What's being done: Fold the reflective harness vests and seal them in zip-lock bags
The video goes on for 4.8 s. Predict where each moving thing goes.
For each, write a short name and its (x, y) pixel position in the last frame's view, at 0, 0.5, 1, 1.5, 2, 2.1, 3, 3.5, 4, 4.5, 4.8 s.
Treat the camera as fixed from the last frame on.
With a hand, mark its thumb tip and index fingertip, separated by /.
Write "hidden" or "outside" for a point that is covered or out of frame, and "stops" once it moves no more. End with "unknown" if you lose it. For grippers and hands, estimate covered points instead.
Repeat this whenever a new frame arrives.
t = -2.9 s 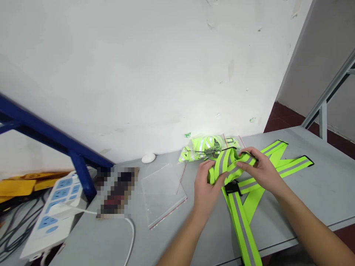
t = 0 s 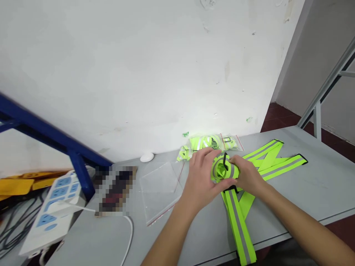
bundled neon reflective harness vest: (224, 170) (226, 161) (225, 173) (222, 169) (225, 172) (226, 172) (229, 178) (230, 170) (219, 181) (205, 224) (205, 217)
clear zip-lock bag: (161, 194) (161, 194) (161, 194) (161, 194) (161, 194) (161, 194) (161, 194) (160, 187) (162, 185) (183, 180) (195, 177)
left hand: (233, 178)/(222, 154) (225, 149)/(221, 156) (219, 162)/(224, 153) (223, 172)/(220, 160) (214, 164)/(218, 173) (213, 164)/(217, 172) (213, 167)/(216, 167) (183, 199)/(180, 193) (169, 203)/(172, 204) unknown
right hand: (226, 178)/(228, 169) (223, 176)/(231, 165) (224, 182)/(235, 168) (221, 173)/(224, 158) (229, 156)/(227, 163) (229, 156)/(224, 160) (226, 175)/(230, 167) (229, 168)/(233, 157) (227, 187)/(215, 178) (214, 235)/(201, 243) (214, 224)/(202, 230)

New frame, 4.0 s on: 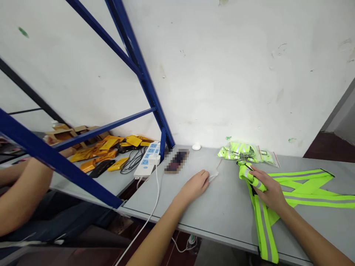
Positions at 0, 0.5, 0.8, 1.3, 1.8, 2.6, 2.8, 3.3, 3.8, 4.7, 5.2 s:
bundled neon reflective harness vest: (251, 177) (236, 200) (236, 197) (236, 196) (238, 189) (252, 173) (249, 181) (244, 178) (245, 179) (251, 175) (240, 188)
clear zip-lock bag: (204, 167) (219, 169) (229, 170) (226, 163) (227, 162) (233, 157) (229, 163) (217, 166) (214, 173) (217, 166) (215, 165)
right hand: (257, 185)/(248, 173) (241, 212)/(232, 210) (242, 206)/(232, 204) (239, 206)/(231, 204) (243, 193)/(234, 191) (254, 178)/(254, 169) (249, 180)/(248, 172) (253, 187)/(241, 175) (254, 188)/(241, 178) (255, 173)/(255, 167) (244, 199)/(236, 195)

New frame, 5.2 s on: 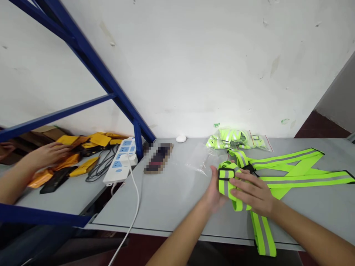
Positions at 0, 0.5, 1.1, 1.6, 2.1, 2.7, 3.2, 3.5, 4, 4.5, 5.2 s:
bundled neon reflective harness vest: (233, 185) (229, 185) (232, 179) (231, 186) (230, 188) (234, 178) (234, 181) (236, 183) (245, 192) (251, 165) (250, 157)
clear zip-lock bag: (202, 159) (202, 159) (202, 159) (202, 159) (202, 159) (202, 159) (202, 159) (202, 159) (202, 159) (204, 160) (221, 172)
left hand: (215, 164)/(239, 166) (225, 173)/(229, 164) (236, 176)/(230, 164) (232, 173)/(230, 164) (232, 171)/(230, 163) (232, 176)/(232, 169) (237, 170)/(236, 169) (234, 172)/(232, 165) (242, 179)/(243, 162) (229, 169)/(222, 169) (238, 166)/(239, 166)
right hand: (238, 197)/(229, 196) (234, 200)/(227, 191) (235, 175)/(239, 175) (227, 207)/(227, 171) (226, 196)/(221, 179) (233, 183)/(233, 166) (230, 190)/(230, 168) (231, 180)/(228, 170) (236, 193)/(234, 190) (251, 157)/(249, 154) (257, 149)/(255, 143)

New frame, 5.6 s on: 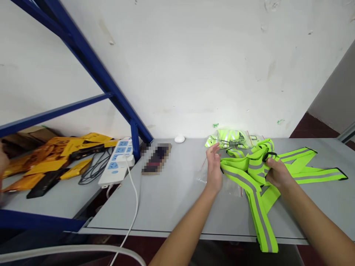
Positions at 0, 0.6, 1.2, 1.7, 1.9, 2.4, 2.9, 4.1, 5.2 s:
bundled neon reflective harness vest: (250, 163) (250, 155) (247, 155) (248, 160) (243, 165) (250, 161) (250, 164) (254, 162) (259, 154)
left hand: (217, 153)/(222, 148) (248, 167)/(244, 162) (218, 148)/(217, 150) (234, 155)/(229, 152) (222, 151)/(220, 149) (227, 165)/(228, 154) (234, 169)/(229, 166) (230, 163)/(220, 162) (234, 147)/(229, 149)
right hand: (262, 158)/(254, 153) (246, 152)/(248, 147) (257, 149)/(258, 142) (250, 158)/(251, 150) (245, 165)/(246, 157) (261, 154)/(257, 152) (260, 154)/(256, 151) (263, 147)/(258, 148) (272, 140)/(265, 142)

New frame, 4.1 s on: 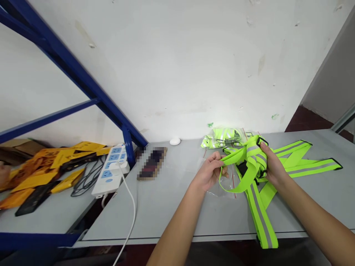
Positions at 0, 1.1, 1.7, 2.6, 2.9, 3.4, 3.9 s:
bundled neon reflective harness vest: (250, 160) (255, 151) (269, 147) (265, 147) (265, 147) (257, 148) (264, 148)
left hand: (226, 163)/(216, 162) (229, 145)/(225, 148) (250, 158)/(247, 163) (258, 164)/(245, 162) (247, 157)/(241, 162) (237, 152)/(235, 151) (248, 157)/(242, 159)
right hand: (258, 143)/(253, 145) (267, 136)/(260, 138) (280, 130)/(271, 132) (275, 131)/(272, 135) (275, 132)/(271, 137) (262, 136)/(262, 139) (279, 130)/(270, 132)

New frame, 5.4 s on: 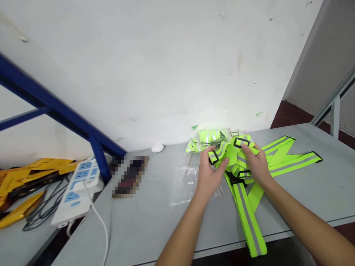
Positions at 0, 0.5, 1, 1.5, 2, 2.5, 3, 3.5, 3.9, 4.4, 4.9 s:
bundled neon reflective harness vest: (236, 155) (245, 152) (250, 149) (241, 160) (234, 164) (233, 165) (235, 168) (236, 167) (239, 169) (241, 168) (237, 165)
left hand: (225, 158)/(215, 148) (226, 178)/(227, 160) (226, 171)/(225, 157) (230, 165)/(230, 157) (233, 168)/(228, 153) (234, 173)/(224, 148) (235, 169)/(227, 169) (234, 166)/(227, 172) (232, 166)/(232, 174) (225, 164)/(225, 170) (238, 169)/(221, 150)
right hand: (242, 144)/(240, 142) (253, 138)/(252, 138) (261, 134)/(265, 135) (238, 148)/(242, 142) (230, 156)/(230, 154) (232, 173)/(231, 166) (232, 166)/(232, 160) (234, 164)/(235, 161) (235, 159)/(241, 159) (239, 153)/(243, 154) (239, 160)/(246, 160)

